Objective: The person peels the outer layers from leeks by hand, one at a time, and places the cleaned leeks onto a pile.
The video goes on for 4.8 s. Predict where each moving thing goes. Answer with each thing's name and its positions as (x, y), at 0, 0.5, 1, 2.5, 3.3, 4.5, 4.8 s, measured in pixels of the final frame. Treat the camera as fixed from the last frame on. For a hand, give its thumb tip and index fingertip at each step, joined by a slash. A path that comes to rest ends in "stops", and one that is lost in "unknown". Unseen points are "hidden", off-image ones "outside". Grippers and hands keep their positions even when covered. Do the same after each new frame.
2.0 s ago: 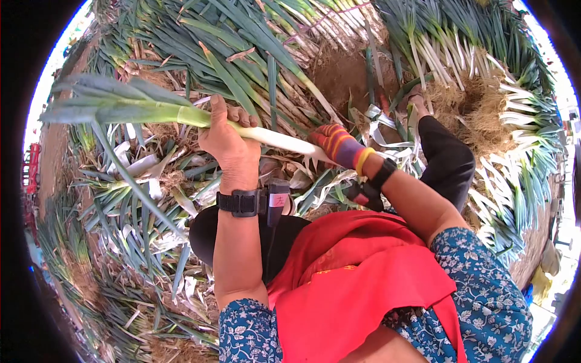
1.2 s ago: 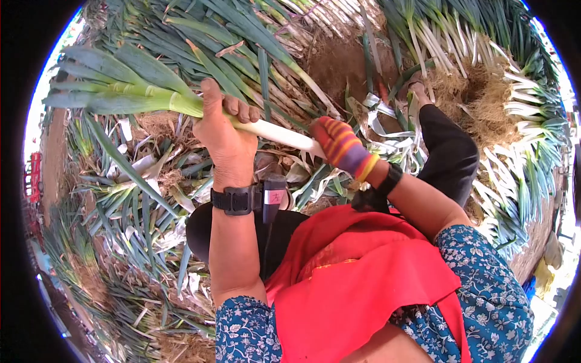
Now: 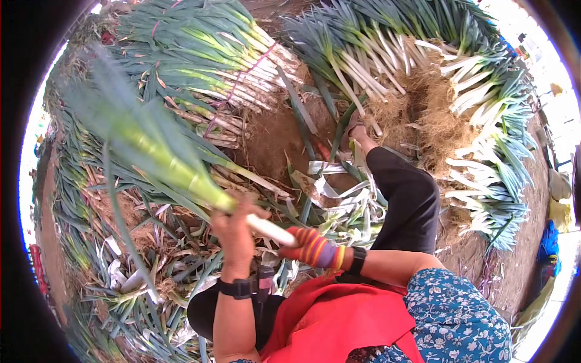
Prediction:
leek with fanned green leaves: (204, 188) (323, 73) hidden hidden hidden hidden hidden
long slender leek: (229, 165) (229, 165) (214, 172) (157, 271) (168, 267) (160, 280) (165, 280)
left hand: (246, 196)/(243, 197) (259, 205)/(262, 206) (231, 209)/(236, 210) (149, 278)/(149, 270) (150, 268)/(155, 260) (129, 293)/(149, 283) (128, 288)/(145, 283)
right hand: (283, 252)/(282, 233) (329, 113)/(332, 100) (252, 208)/(253, 198) (286, 248)/(277, 226) (291, 288)/(299, 280) (332, 217)/(337, 215) (318, 229)/(318, 213)

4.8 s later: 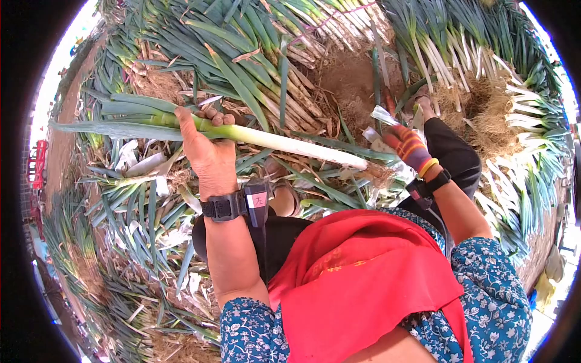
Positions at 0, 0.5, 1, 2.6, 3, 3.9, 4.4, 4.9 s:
long slender leek: (218, 130) (224, 115) (206, 126) (168, 160) (183, 152) (418, 18) (398, 21) (398, 21)
left hand: (175, 109)/(200, 114) (231, 95)/(248, 110) (195, 102)/(213, 111) (154, 135)/(168, 146) (173, 125)/(184, 132) (359, 89)/(354, 93) (326, 100)/(328, 104) (308, 102)/(311, 106)
right hand: (388, 146)/(390, 134) (308, 157)/(303, 135) (328, 197)/(330, 185) (377, 174)/(371, 148) (334, 156)/(333, 143) (429, 105)/(435, 100) (320, 104)/(322, 97) (325, 127)/(325, 124)

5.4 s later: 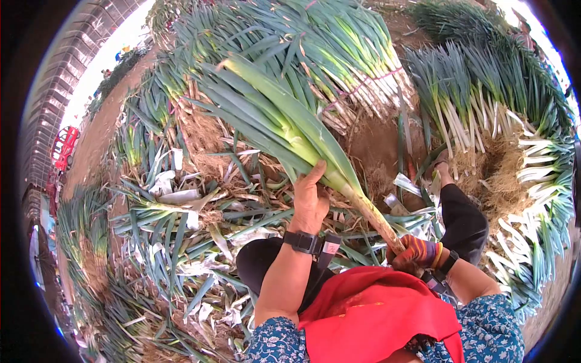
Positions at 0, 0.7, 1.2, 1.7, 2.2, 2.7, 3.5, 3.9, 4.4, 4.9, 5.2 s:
thick leek with broad leaves: (327, 169) (257, 177) (277, 182) (300, 113) (288, 185) (284, 186) (259, 195) (259, 190) (234, 194) (246, 202) (244, 203)
left hand: (319, 162)/(320, 155) (249, 178)/(241, 169) (274, 184)/(265, 167) (374, 212)/(369, 195) (305, 177)/(300, 172) (305, 187)/(299, 176) (269, 184)/(263, 174) (256, 174)/(258, 176) (235, 178)/(240, 183) (250, 181)/(251, 187) (250, 183)/(250, 189)
right hand: (393, 262)/(387, 256) (389, 240)/(386, 226) (362, 236)/(362, 215) (377, 181)/(371, 176) (379, 227)/(372, 200) (340, 224)/(341, 202) (400, 225)/(407, 222) (368, 237)/(361, 209) (396, 254)/(392, 253) (334, 231)/(334, 209) (329, 221)/(330, 214)

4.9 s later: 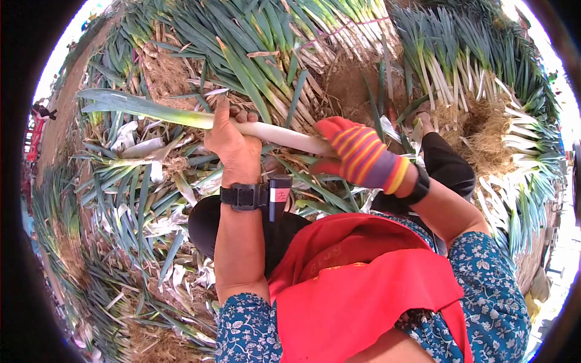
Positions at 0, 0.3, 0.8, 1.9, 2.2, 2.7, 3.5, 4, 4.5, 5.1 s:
thick leek with broad leaves: (216, 123) (213, 125) (198, 124) (206, 120) (221, 119) (212, 105) (217, 116) (244, 99) (277, 98) (318, 32)
left hand: (221, 97)/(223, 106) (221, 101)/(221, 108) (202, 100)/(204, 104) (211, 96)/(212, 104) (224, 96)/(222, 103) (228, 97)/(234, 97) (264, 106)/(259, 108) (220, 95)/(228, 90) (279, 100)/(267, 88) (359, 141)/(351, 136)
right hand: (323, 157)/(324, 130) (316, 145)/(317, 138) (388, 162)/(393, 149) (380, 200)/(384, 199) (362, 165)/(369, 131) (350, 181)/(343, 167) (358, 155)/(367, 143) (370, 182)/(369, 157) (335, 195)/(334, 188) (356, 128)/(368, 112)

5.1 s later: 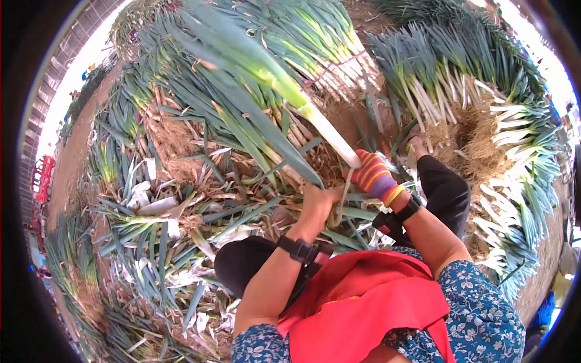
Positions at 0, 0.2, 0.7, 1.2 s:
thick leek with broad leaves: (295, 95) (301, 95) (264, 176) (263, 176)
left hand: (345, 189)/(339, 185) (353, 213)/(345, 210) (278, 167)/(278, 164) (268, 167)/(276, 166)
right hand: (344, 175)/(353, 158) (355, 186)/(358, 171) (347, 189)/(337, 166) (306, 185)/(308, 179)

